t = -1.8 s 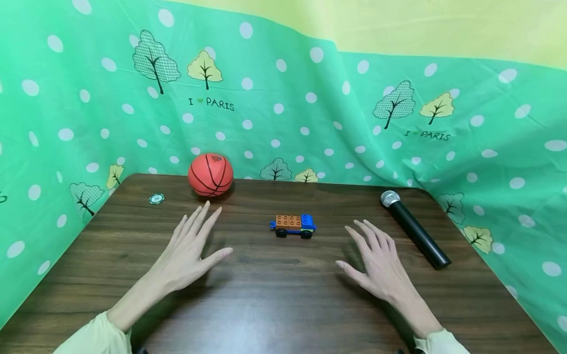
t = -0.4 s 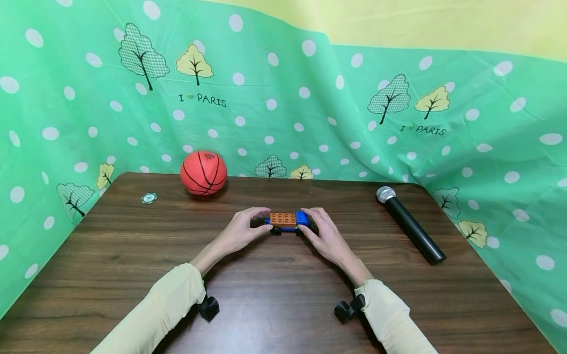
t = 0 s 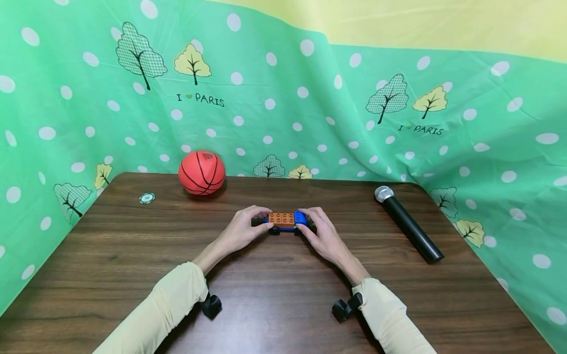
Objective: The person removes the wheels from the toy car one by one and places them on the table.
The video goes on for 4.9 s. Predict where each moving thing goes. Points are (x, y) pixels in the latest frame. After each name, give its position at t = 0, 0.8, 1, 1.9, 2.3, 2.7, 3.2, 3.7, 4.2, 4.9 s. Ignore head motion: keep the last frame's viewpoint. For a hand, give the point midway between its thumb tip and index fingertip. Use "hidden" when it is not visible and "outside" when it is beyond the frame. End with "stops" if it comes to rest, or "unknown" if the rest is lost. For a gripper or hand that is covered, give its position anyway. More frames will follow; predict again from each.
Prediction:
blue and orange toy car: (286, 220) (281, 219) (279, 221) (273, 240) stops
black toy wheel: (298, 232) (293, 232) (292, 234) (288, 227) (286, 222) stops
black toy wheel: (275, 231) (267, 230) (263, 233) (280, 257) stops
left hand: (281, 219) (273, 216) (274, 216) (287, 226) (287, 226) (286, 227) (286, 231) stops
right hand: (307, 219) (302, 219) (302, 220) (296, 221) (292, 219) (290, 220) (291, 220) (291, 223) (292, 225) (288, 223)

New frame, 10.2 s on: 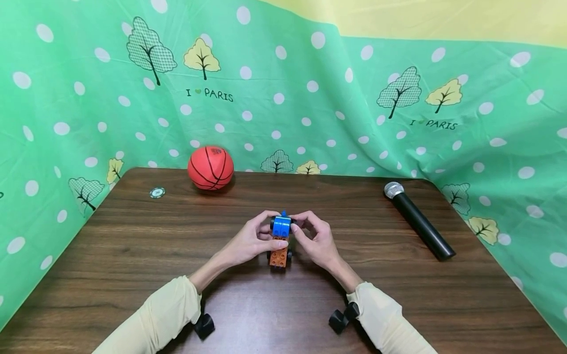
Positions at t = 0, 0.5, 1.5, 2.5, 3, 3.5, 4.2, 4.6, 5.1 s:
blue and orange toy car: (280, 242) (275, 237) (275, 236) (273, 235) (275, 233) (277, 229) (278, 224) stops
black toy wheel: (293, 223) (299, 217) (310, 212) stops
black toy wheel: (289, 255) (286, 250) (284, 249) (284, 249) (286, 246) (286, 243) (288, 238) stops
left hand: (293, 231) (288, 226) stops
right hand: (300, 224) (306, 218) (314, 214) (316, 209) (304, 232) (293, 240) (296, 233) stops

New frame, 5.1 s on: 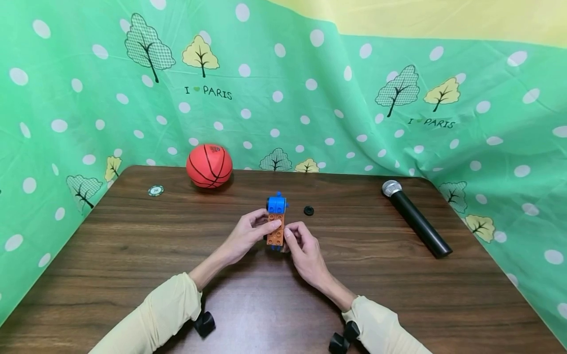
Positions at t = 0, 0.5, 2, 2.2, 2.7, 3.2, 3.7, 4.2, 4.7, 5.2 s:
black toy wheel: (287, 236) (288, 232) (290, 230) (290, 229) (295, 227) (306, 224) (318, 214) (323, 209) stops
right hand: (292, 233) (292, 233) (294, 227) (293, 226) (302, 228) (312, 224) (325, 216) (329, 210) stops

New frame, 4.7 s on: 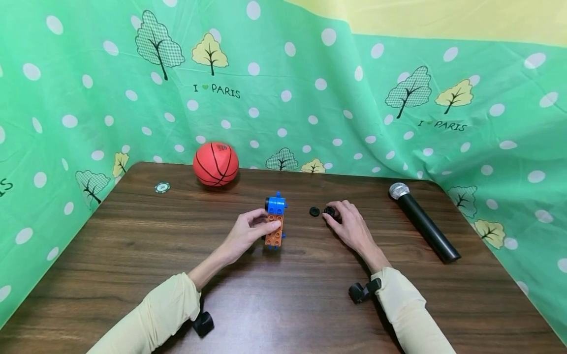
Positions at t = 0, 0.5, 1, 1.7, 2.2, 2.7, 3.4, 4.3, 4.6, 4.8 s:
blue and orange toy car: (275, 221) (276, 222) (275, 222) (282, 237) (286, 232) (281, 229) (278, 229) (281, 234) stops
black toy wheel: hidden hidden hidden (265, 232) (273, 217) (288, 212) (289, 215) (291, 219) stops
left hand: (287, 223) (287, 223) (287, 224) (296, 237) (288, 219) (286, 215) (290, 218) (293, 224) stops
right hand: (335, 212) (334, 211) (334, 210) (306, 217) (303, 224) (295, 238) (295, 232) (299, 217) stops

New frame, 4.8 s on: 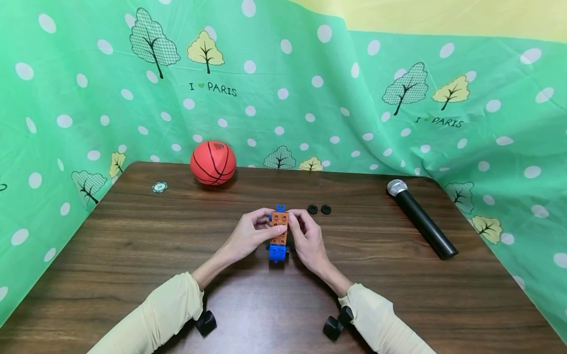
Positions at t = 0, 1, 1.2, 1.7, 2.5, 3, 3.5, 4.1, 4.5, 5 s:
black toy wheel: (290, 218) (288, 219) (290, 219) (296, 217) (320, 215) (337, 209) stops
right hand: (295, 217) (295, 217) (296, 219) (303, 215) (325, 217) (343, 210) (348, 208) (346, 209) (345, 210) (347, 206)

